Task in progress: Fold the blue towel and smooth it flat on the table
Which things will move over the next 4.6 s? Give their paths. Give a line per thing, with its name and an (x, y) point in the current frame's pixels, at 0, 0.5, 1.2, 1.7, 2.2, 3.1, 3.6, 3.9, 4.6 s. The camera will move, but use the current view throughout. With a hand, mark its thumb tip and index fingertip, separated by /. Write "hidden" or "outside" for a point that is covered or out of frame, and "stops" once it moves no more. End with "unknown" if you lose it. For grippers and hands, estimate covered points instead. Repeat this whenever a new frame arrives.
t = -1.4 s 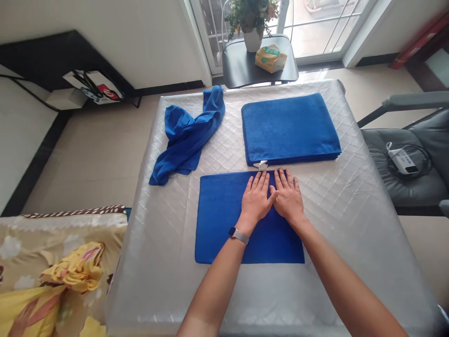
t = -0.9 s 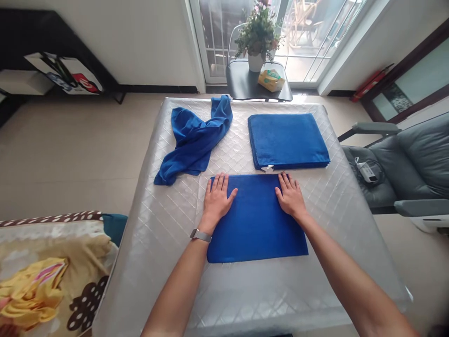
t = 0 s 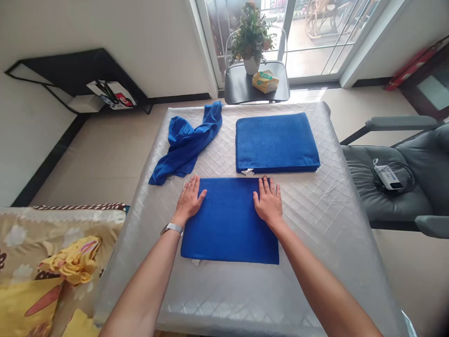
left hand: (205, 191)/(199, 177) (206, 191)/(200, 176) (243, 192)/(236, 176) (253, 197)/(248, 181) (211, 195)/(202, 181) (259, 200)/(257, 185) (254, 199)/(251, 183) (266, 195)/(266, 181) (211, 195)/(206, 179)
right hand: (256, 193)/(261, 179) (257, 193)/(261, 178) (257, 193)/(260, 178) (257, 192)/(261, 178) (257, 194)/(260, 179) (259, 207)/(263, 192) (258, 194)/(264, 179) (262, 197)/(263, 180) (259, 194)/(264, 179)

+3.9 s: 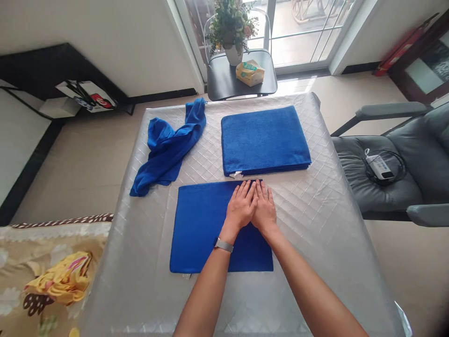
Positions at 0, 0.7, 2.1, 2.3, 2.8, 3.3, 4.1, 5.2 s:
left hand: (256, 200)/(255, 185) (198, 204)/(191, 188) (230, 220)/(221, 202) (198, 230)/(186, 214) (187, 257)/(177, 239) (282, 273)/(277, 243) (204, 264)/(193, 244) (256, 233)/(249, 213)
right hand: (252, 201)/(252, 184) (249, 199)/(253, 182) (248, 219)/(251, 201) (249, 219)/(250, 201) (249, 243)/(252, 226) (255, 262)/(255, 244) (251, 256)/(256, 238) (254, 241)/(258, 223)

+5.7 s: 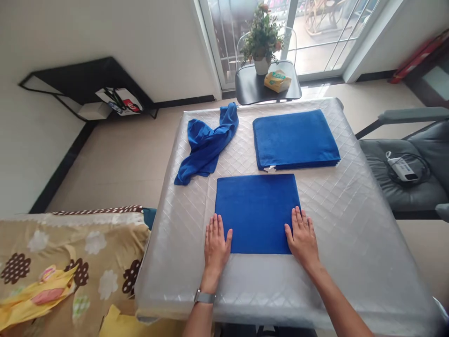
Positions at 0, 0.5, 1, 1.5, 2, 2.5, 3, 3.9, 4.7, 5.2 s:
left hand: (230, 232)/(219, 217) (234, 236)/(223, 220) (289, 216)/(283, 198) (231, 221)/(221, 206) (228, 216)/(221, 202) (278, 205)/(272, 189) (234, 206)/(223, 193) (261, 193)/(257, 179) (290, 193)/(285, 179) (232, 190)/(224, 177)
right hand: (288, 228)/(294, 211) (286, 214)/(292, 198) (287, 216)/(293, 199) (286, 215)/(292, 198) (284, 199)/(290, 183) (283, 199)/(288, 185) (284, 195)/(289, 179) (282, 189)/(285, 175) stops

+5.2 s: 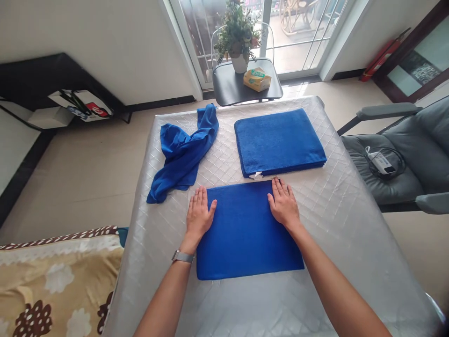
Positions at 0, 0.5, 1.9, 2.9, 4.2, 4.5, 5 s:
left hand: (216, 201)/(206, 187) (276, 195)/(274, 182) (285, 200)/(278, 184) (257, 225)/(245, 199) unknown
right hand: (270, 195)/(273, 180) (272, 197)/(273, 181) (273, 198)/(272, 182) (271, 215)/(274, 197) stops

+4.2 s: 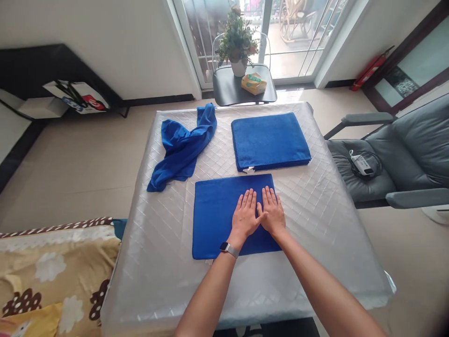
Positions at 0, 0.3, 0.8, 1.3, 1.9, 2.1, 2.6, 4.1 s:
right hand: (261, 206)/(264, 191) (261, 206)/(264, 191) (260, 205)/(264, 190) (260, 205)/(264, 190) (261, 206)/(264, 191) (261, 205)/(264, 190) (261, 206)/(264, 190) (272, 242)/(275, 225)

